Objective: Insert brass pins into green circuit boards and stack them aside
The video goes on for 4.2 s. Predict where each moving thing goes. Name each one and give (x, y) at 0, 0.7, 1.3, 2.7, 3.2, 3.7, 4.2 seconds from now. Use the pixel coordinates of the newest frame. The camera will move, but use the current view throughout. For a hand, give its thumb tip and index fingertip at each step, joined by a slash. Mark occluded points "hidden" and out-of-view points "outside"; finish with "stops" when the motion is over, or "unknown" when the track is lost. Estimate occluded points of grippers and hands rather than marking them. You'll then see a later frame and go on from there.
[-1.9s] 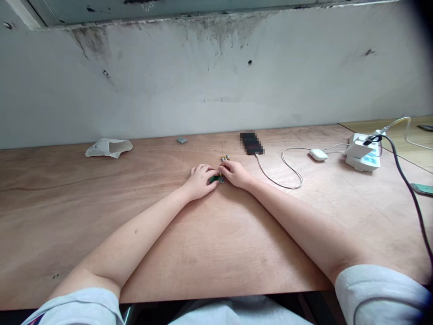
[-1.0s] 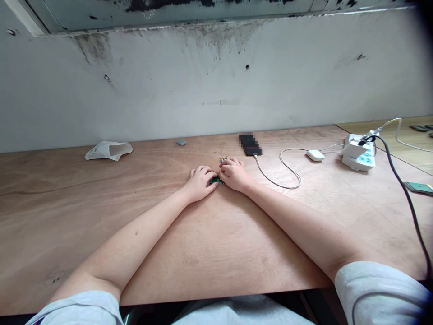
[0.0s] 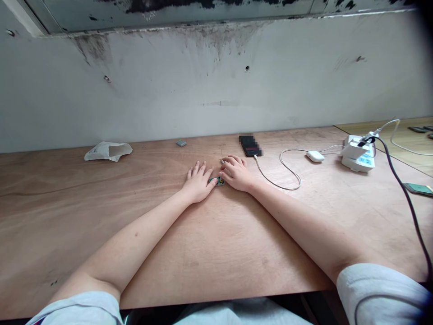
left hand: (217, 180)/(213, 169) (217, 180)/(213, 169) (217, 181)/(213, 169) (218, 189)/(218, 181) (219, 189)/(217, 182) (219, 189)/(217, 182) (217, 186)/(217, 180)
right hand: (220, 173)/(221, 171) (218, 176)/(218, 166) (219, 178)/(220, 179) (221, 187)/(215, 182) (220, 182)/(218, 179) (224, 174)/(222, 176) (221, 180)/(218, 176)

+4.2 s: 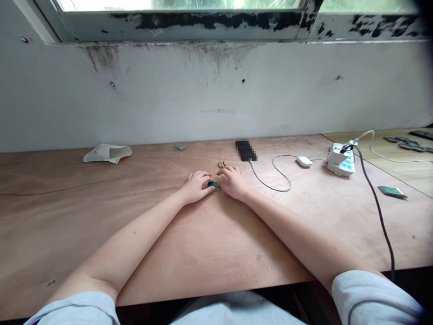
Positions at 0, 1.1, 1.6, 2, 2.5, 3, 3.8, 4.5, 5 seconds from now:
green circuit board: (214, 185) hidden hidden (380, 186) stops
green circuit board: hidden (53, 199) (53, 199) (53, 199) (45, 201) (100, 184) (219, 177) stops
left hand: (214, 188)/(215, 183) (197, 171)/(199, 177) (196, 171)/(198, 178) (191, 170)/(192, 174) (91, 188)/(72, 185) (103, 186)/(95, 186) (216, 181)/(221, 178) (217, 181)/(220, 175) (217, 182)/(219, 175)
right hand: (218, 183)/(216, 179) (342, 186)/(340, 188) unknown

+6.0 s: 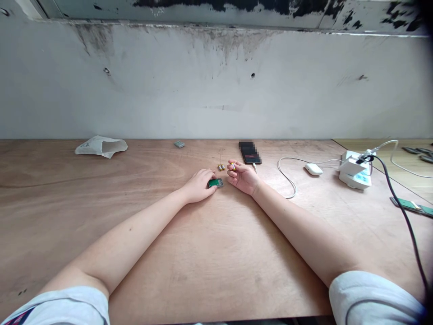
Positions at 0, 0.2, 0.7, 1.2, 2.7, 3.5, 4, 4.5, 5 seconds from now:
green circuit board: (215, 183) (215, 183) (213, 184) (213, 184) (329, 215) (392, 203) stops
brass pin: (233, 166) (226, 170) (220, 176) (219, 180) hidden hidden hidden hidden hidden
left hand: (216, 187)/(217, 181) (216, 187)/(217, 182) (217, 187)/(219, 180) (217, 187)/(218, 181) (211, 180)/(210, 181) (209, 178)/(209, 180) (201, 176)/(202, 176) (181, 167)/(183, 167) (181, 167)/(183, 168)
right hand: (232, 165)/(231, 162) (227, 167)/(225, 168) (218, 175)/(219, 181) (222, 179)/(216, 181) (330, 218)/(312, 205) unknown

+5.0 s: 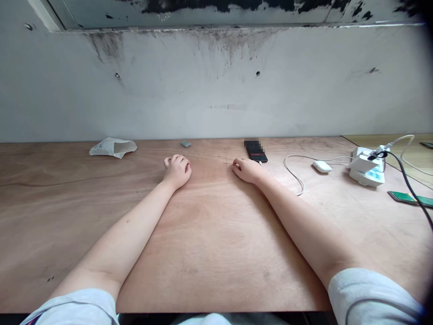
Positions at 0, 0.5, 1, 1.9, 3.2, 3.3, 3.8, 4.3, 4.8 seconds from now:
green circuit board: hidden hidden hidden hidden (63, 187) (63, 187) (61, 185) (93, 176) (147, 162)
left hand: (188, 165)/(190, 167) (189, 166)/(190, 168) (189, 166)/(191, 168) (202, 178)/(202, 166) (173, 163)/(174, 162) (140, 159)/(137, 157) (98, 178)/(74, 180) (101, 177)/(84, 179) (156, 161)/(146, 161)

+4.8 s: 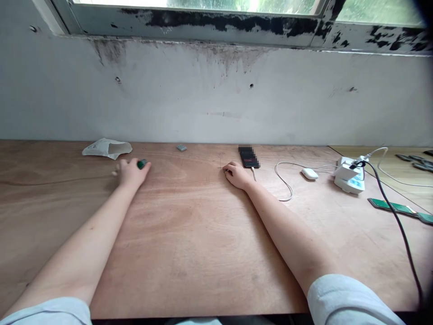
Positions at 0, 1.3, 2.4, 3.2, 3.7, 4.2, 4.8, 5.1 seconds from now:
green circuit board: (142, 164) (215, 182) stops
left hand: (151, 164)/(141, 163) (215, 186)/(215, 176) stops
right hand: (227, 171)/(222, 170) (225, 175)/(217, 172) (224, 176)/(220, 170) (224, 169)/(222, 165) (223, 172)/(221, 167) (225, 171)/(223, 167) (219, 175)/(218, 177) (219, 175)/(217, 176)

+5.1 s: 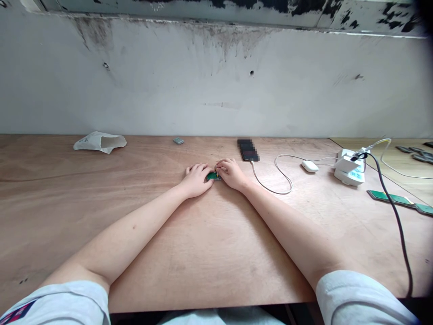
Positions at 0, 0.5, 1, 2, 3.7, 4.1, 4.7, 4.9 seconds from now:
green circuit board: (212, 176) (213, 176) (212, 176) (212, 176) hidden (406, 198) stops
left hand: (213, 180)/(213, 172) (213, 180)/(213, 172) (215, 179)/(214, 174) (214, 179)/(214, 174) (208, 172)/(208, 175) (207, 172)/(208, 175) (202, 169)/(203, 173) (199, 169)/(200, 171)

